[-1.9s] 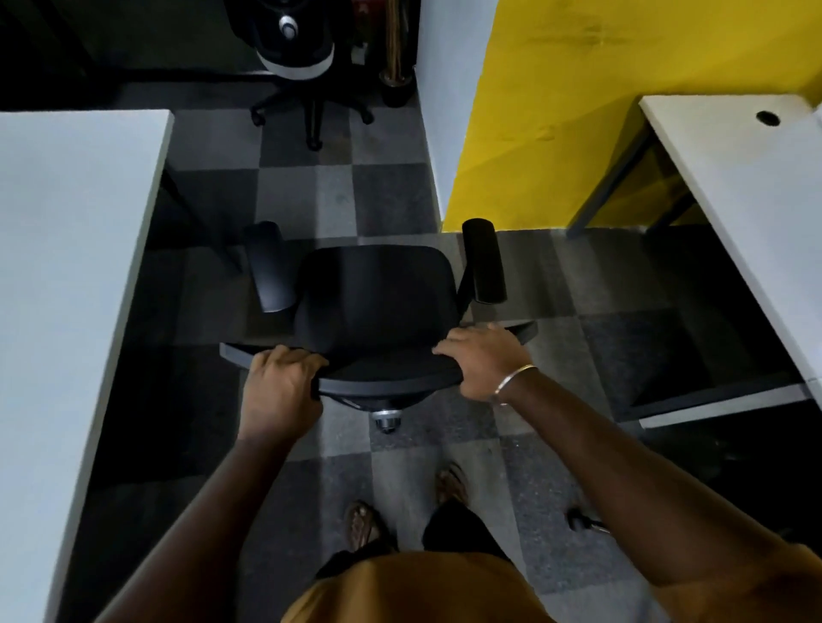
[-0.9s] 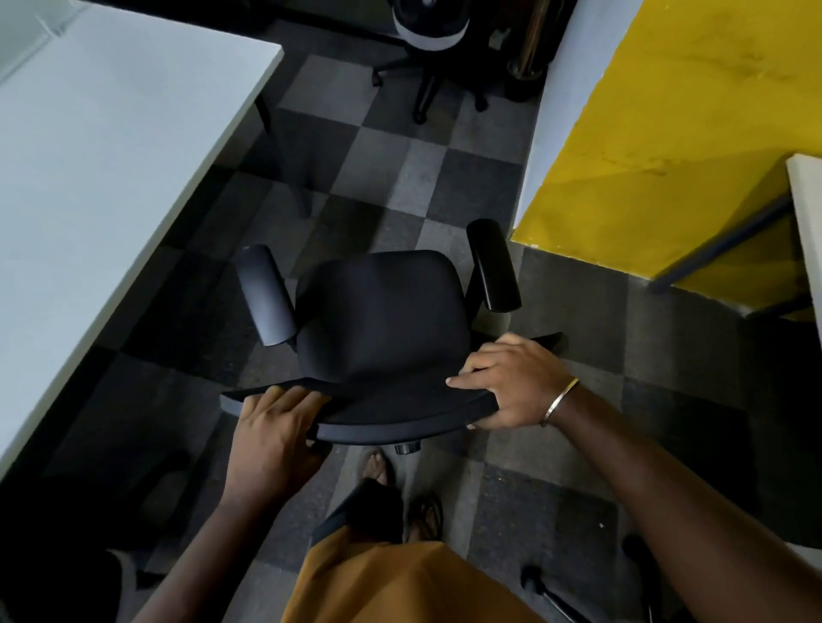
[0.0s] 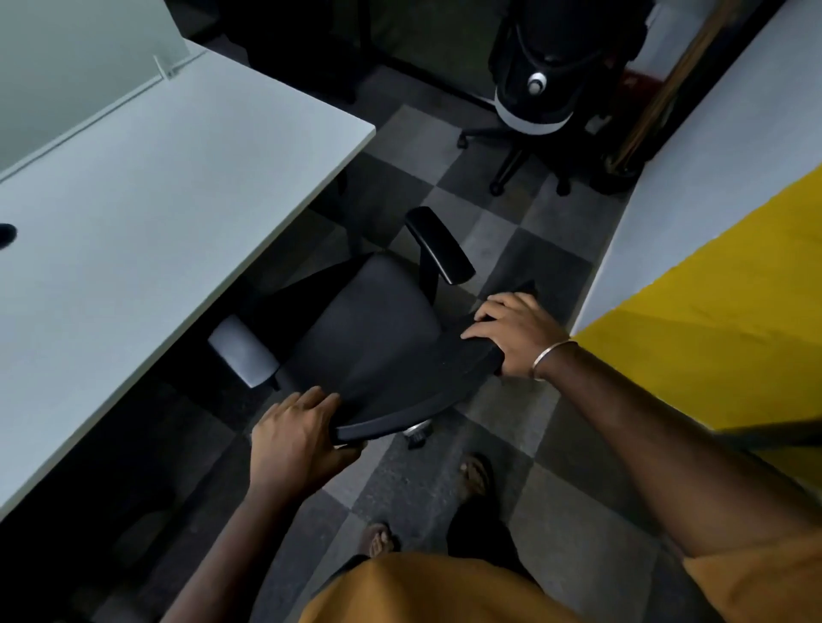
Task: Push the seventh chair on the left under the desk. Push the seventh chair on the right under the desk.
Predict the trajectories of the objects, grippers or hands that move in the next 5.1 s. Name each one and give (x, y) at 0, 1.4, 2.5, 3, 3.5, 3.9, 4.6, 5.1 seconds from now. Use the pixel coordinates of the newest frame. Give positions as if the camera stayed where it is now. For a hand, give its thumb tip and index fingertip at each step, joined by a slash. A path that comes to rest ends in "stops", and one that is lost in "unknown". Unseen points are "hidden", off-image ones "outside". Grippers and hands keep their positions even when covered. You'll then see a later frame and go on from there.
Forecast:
black office chair: (379, 353) (312, 315) (308, 306) (281, 266) stops
left hand: (365, 443)/(337, 425) (278, 255)/(243, 255) (323, 215)/(302, 172) (432, 166)/(427, 129) (501, 104)/(493, 76) (503, 64)/(497, 50) (527, 36)/(523, 34) (543, 38)/(539, 35)
right hand: (495, 364)/(463, 335) (326, 215)/(315, 183) (368, 206)/(368, 156) (494, 171)/(505, 135) (557, 135)/(568, 107) (559, 72)/(570, 48) outside outside

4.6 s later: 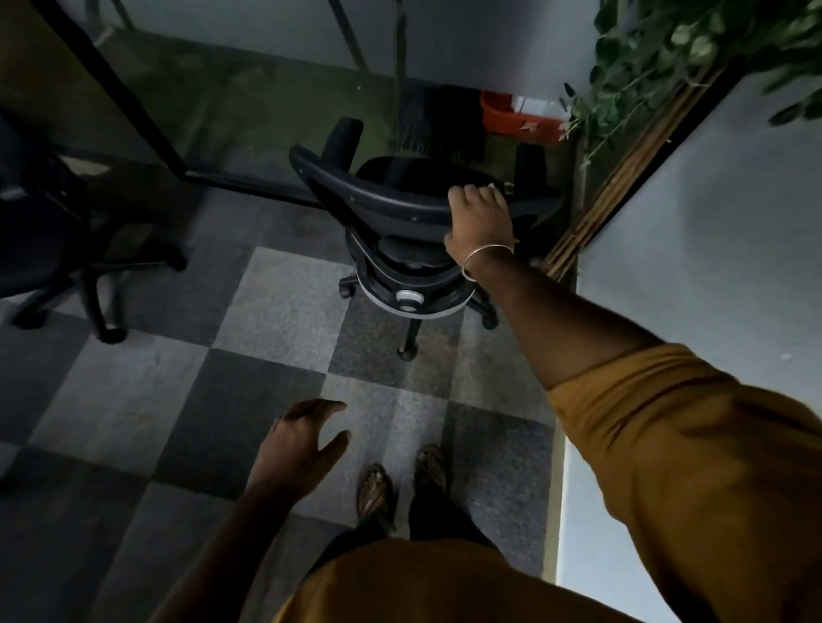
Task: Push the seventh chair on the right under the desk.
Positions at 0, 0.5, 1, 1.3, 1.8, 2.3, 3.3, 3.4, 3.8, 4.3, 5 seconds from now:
black office chair with silver trim: (417, 231) (419, 245) (417, 321) (412, 368) (415, 468) outside outside outside outside outside outside
left hand: (349, 432)/(342, 400) (379, 434)/(374, 402) (338, 494)/(330, 440) (337, 569)/(318, 495) outside outside outside outside unknown
right hand: (454, 235)/(458, 201) (446, 260)/(453, 231) (448, 399)/(461, 367) (478, 490)/(487, 453) outside outside outside outside unknown

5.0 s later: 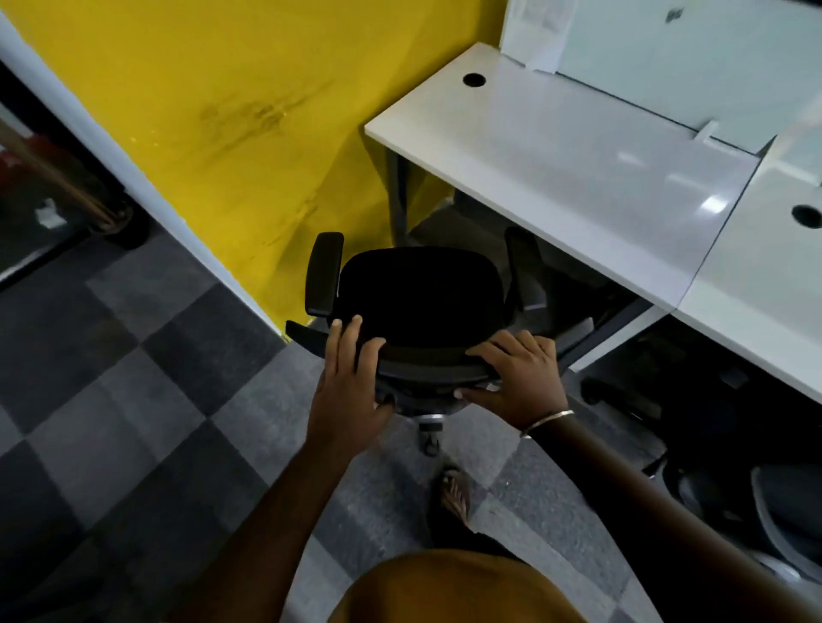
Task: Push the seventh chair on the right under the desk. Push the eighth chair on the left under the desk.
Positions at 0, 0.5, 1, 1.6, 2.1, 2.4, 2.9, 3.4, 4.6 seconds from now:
black office chair with silver trim: (421, 337) (425, 282) (411, 253) (463, 216) (454, 216) (455, 223) (455, 223) (455, 223) hidden
left hand: (394, 398)/(382, 345) (380, 287)/(359, 235) (355, 230)/(354, 182) (442, 156)/(439, 129) (435, 167)/(420, 130) (453, 216)/(432, 173) (357, 284)/(342, 261) (202, 389)/(177, 380) outside
right hand: (458, 391)/(474, 356) (424, 304)/(440, 289) (383, 251)/(412, 251) (471, 181)/(502, 186) (468, 188)/(489, 195) (479, 204)/(470, 180) (390, 258)/(388, 235) (252, 330)/(246, 303) outside

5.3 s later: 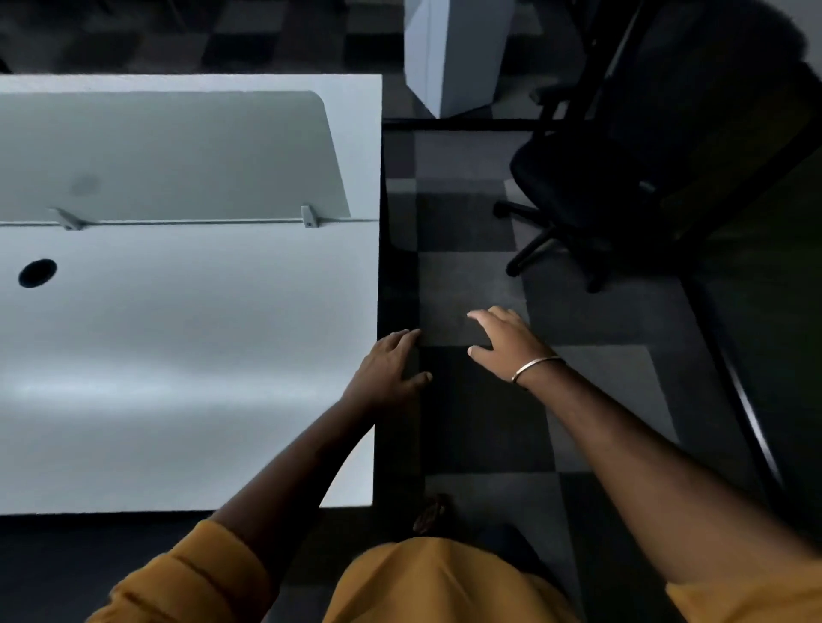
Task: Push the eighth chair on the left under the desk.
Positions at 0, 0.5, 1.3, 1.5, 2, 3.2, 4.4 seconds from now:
left hand: (428, 373)/(414, 327) (461, 240)/(430, 214) (376, 74)/(349, 68) (359, 58)/(335, 55) (334, 19)/(310, 23) outside outside
right hand: (473, 348)/(474, 316) (492, 217)/(483, 196) (399, 66)/(388, 54) (382, 43)/(369, 32) (343, 4)/outside outside outside

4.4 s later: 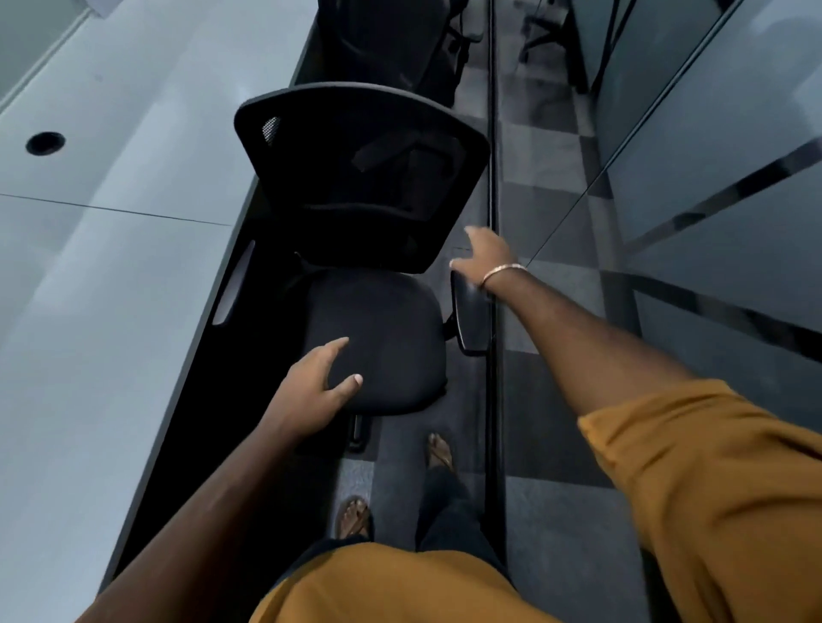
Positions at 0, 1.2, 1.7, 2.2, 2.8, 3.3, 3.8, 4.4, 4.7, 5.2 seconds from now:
black mesh-back office chair: (370, 276) (416, 262) (370, 336) (357, 400) (315, 518) outside outside outside outside outside
left hand: (355, 376)/(342, 338) (436, 367)/(423, 329) (300, 387)/(291, 374) (270, 533)/(267, 519) outside outside outside outside outside unknown
right hand: (454, 261)/(467, 237) (491, 288)/(513, 283) (468, 369)/(450, 319) (444, 440)/(425, 418) (421, 556)/(418, 537) outside outside outside outside outside

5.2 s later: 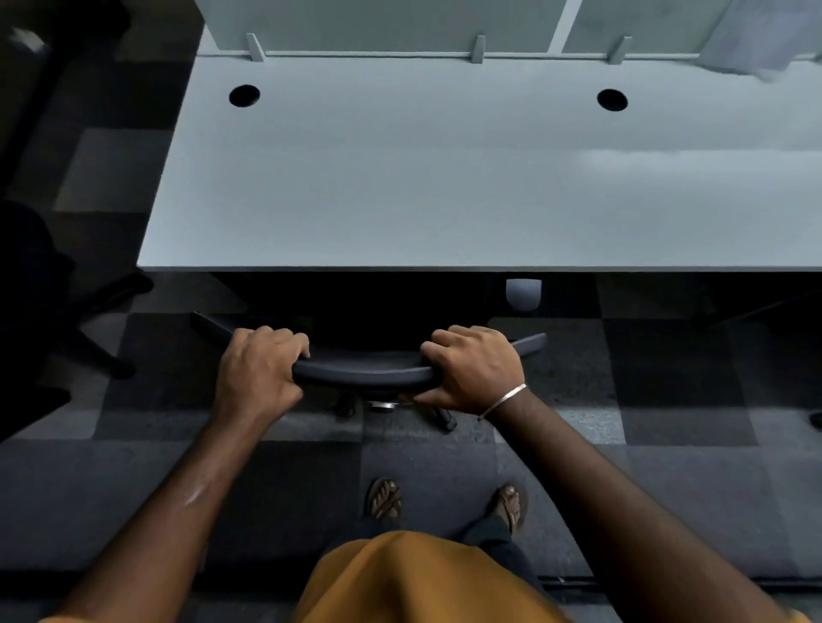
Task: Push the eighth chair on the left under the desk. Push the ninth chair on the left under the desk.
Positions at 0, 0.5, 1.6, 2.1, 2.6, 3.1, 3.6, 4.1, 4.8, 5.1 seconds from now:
black mesh-back office chair: (375, 360) (335, 332) (345, 303) (317, 294) (317, 294) (317, 294) hidden hidden hidden hidden
left hand: (278, 388)/(298, 366) (202, 334)/(217, 317) (322, 341)/(305, 267) (417, 378)/(414, 303) (581, 419)/(587, 359) (730, 434)/(744, 384) outside outside outside outside
right hand: (410, 398)/(441, 365) (324, 348)/(357, 316) (395, 317)/(392, 247) (483, 350)/(479, 293) (654, 415)/(655, 372) (803, 474)/(803, 440) outside outside outside outside

